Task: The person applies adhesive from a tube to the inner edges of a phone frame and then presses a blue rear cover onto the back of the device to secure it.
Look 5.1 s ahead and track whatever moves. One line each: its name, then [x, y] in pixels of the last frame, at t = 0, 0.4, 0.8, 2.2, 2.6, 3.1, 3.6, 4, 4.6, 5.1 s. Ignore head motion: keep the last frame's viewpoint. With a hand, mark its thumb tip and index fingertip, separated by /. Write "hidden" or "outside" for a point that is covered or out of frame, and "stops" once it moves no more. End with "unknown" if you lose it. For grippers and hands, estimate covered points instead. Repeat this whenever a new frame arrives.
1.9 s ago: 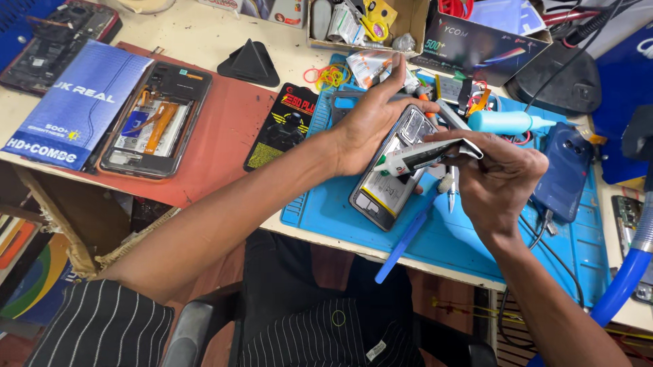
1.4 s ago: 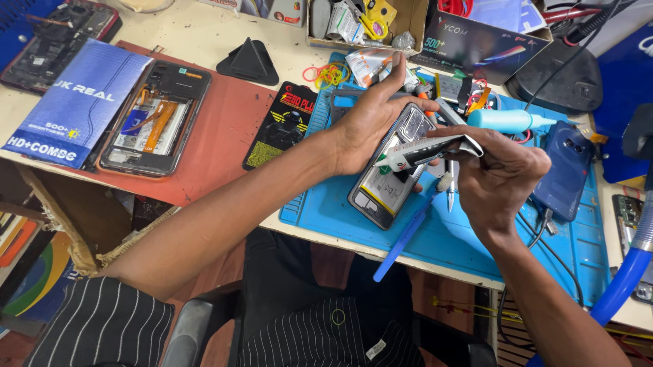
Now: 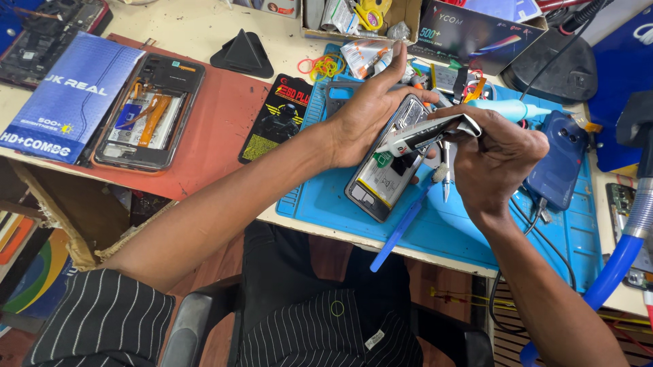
black and white adhesive tube: [426, 134] [431, 129] [427, 134] [441, 125] [443, 124] [451, 116] [457, 112] [465, 109] [476, 102] [487, 98]
left hand: [394, 44]/[444, 105] [399, 42]/[447, 105] [398, 43]/[447, 106] [403, 43]/[451, 111] [403, 42]/[452, 111] [404, 43]/[455, 112] [405, 49]/[459, 111] [408, 51]/[459, 113] stops
right hand: [470, 128]/[454, 107] [479, 129]/[460, 106] [470, 129]/[449, 113] [484, 127]/[471, 101] [486, 123]/[475, 99] [492, 112]/[481, 88] [500, 110]/[486, 88] [503, 110]/[492, 85] [516, 107]/[503, 82] [524, 97]/[518, 72]

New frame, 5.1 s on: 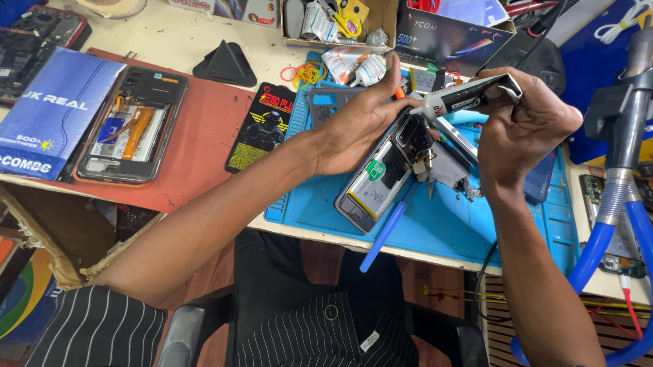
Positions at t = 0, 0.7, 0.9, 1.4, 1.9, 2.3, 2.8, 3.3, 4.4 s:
black and white adhesive tube: [464, 98] [472, 96] [474, 97] [473, 103] [472, 108] [475, 111] [476, 115] [478, 114] [472, 118]
left hand: [387, 57]/[441, 113] [390, 60]/[444, 113] [390, 58]/[441, 111] [386, 61]/[439, 113] [386, 61]/[438, 114] [411, 132]/[433, 112] [403, 135]/[430, 112] [402, 134]/[430, 111] [391, 125]/[418, 108]
right hand: [499, 96]/[492, 72] [509, 97]/[499, 76] [512, 101]/[499, 78] [512, 102]/[498, 82] [513, 106]/[499, 91] [516, 111]/[499, 94] [518, 115]/[498, 99] [521, 114]/[501, 95] [510, 113]/[494, 99]

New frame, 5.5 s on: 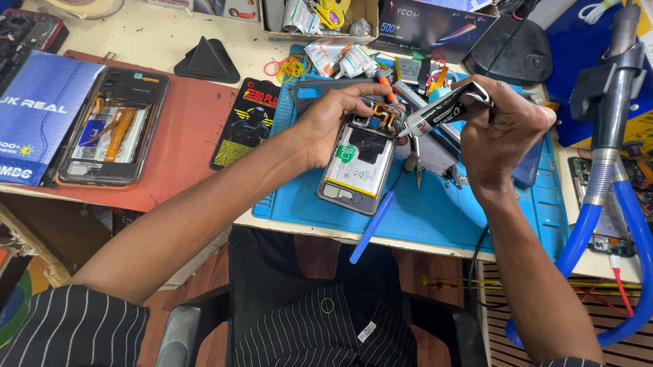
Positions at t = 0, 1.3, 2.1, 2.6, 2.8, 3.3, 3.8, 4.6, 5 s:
black and white adhesive tube: [441, 111] [432, 124] [427, 129] [423, 135] [420, 137] [417, 143] [412, 151] [398, 159] [391, 160]
left hand: [369, 111]/[393, 91] [363, 108]/[383, 83] [361, 107]/[381, 80] [360, 107]/[380, 80] [360, 107]/[380, 80] [359, 105]/[377, 80] [358, 105]/[377, 80] [360, 108]/[382, 83] [362, 108]/[385, 84]
right hand: [483, 107]/[468, 87] [472, 107]/[457, 100] [469, 115]/[451, 101] [465, 116]/[444, 104] [464, 120]/[438, 109] [461, 126]/[434, 110] [452, 127]/[429, 115] [436, 133]/[408, 130] [429, 137]/[405, 123]

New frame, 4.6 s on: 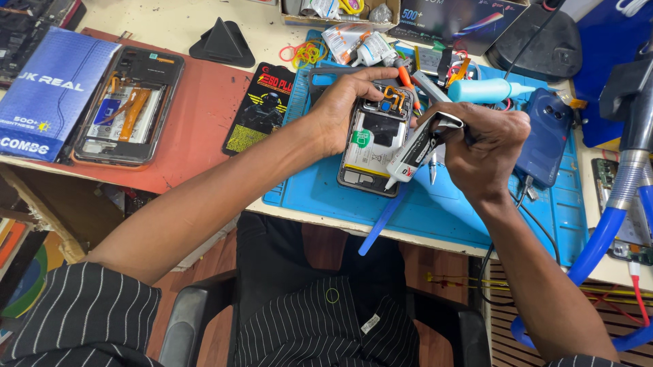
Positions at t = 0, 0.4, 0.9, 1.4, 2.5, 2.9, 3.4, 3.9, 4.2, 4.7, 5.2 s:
opened phone with exposed battery: [374, 140] [376, 140] [380, 141] [378, 141] [383, 144] [344, 125] [316, 158] [342, 148] [375, 154] [382, 137] [377, 132]
black and white adhesive tube: [417, 150] [408, 150] [399, 147] [386, 145] [457, 110] [493, 155] [472, 159] stops
blue phone rear cover: [325, 81] [325, 81] [325, 81] [325, 81] [325, 81] [348, 86] [376, 93] [419, 23] [425, 100] [409, 62] [442, 64]
left hand: [378, 96]/[402, 71] [380, 97]/[405, 73] [384, 99]/[405, 73] [383, 98]/[402, 70] [386, 103]/[405, 74] [361, 60]/[374, 64] [317, 65]/[342, 89] [316, 35]/[368, 69] [368, 44]/[407, 94] [360, 31]/[405, 60] [361, 79]/[370, 58]
right hand: [458, 125]/[428, 120] [449, 129]/[426, 113] [438, 129]/[412, 112] [428, 129]/[402, 108] [470, 97]/[460, 65] [478, 119]/[480, 74] [392, 121]/[380, 69] [438, 55]/[442, 47] [455, 98]/[442, 96] [418, 146]/[417, 86] [437, 123]/[450, 76]

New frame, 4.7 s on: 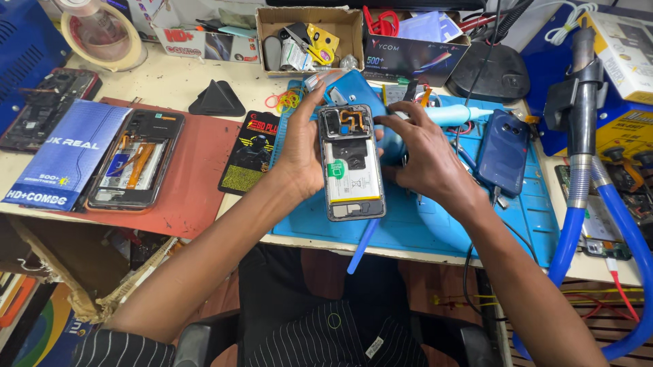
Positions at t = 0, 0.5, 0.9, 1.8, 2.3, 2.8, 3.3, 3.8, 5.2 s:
opened phone with exposed battery: [351, 162] [350, 159] [349, 160] [349, 161] [338, 151] [330, 162] [332, 158] [353, 167] [373, 167]
blue phone rear cover: [365, 100] [392, 100] [382, 110] [376, 102] [349, 114] [334, 137] [335, 144] [356, 166] [375, 165]
left hand: [319, 81]/[362, 98] [330, 117]/[337, 99] [323, 118]/[339, 99] [338, 128]/[332, 98] [288, 100]/[311, 95] [285, 101]/[308, 95] [300, 103]/[312, 96] [335, 109]/[353, 101] [368, 129]/[363, 102]
right hand: [386, 167]/[377, 117] [395, 146]/[403, 107] [387, 142]/[392, 108] [390, 132]/[385, 103] [365, 157]/[352, 121] [347, 187]/[331, 145] [339, 201]/[328, 156] [354, 139]/[352, 103] [382, 133]/[392, 103]

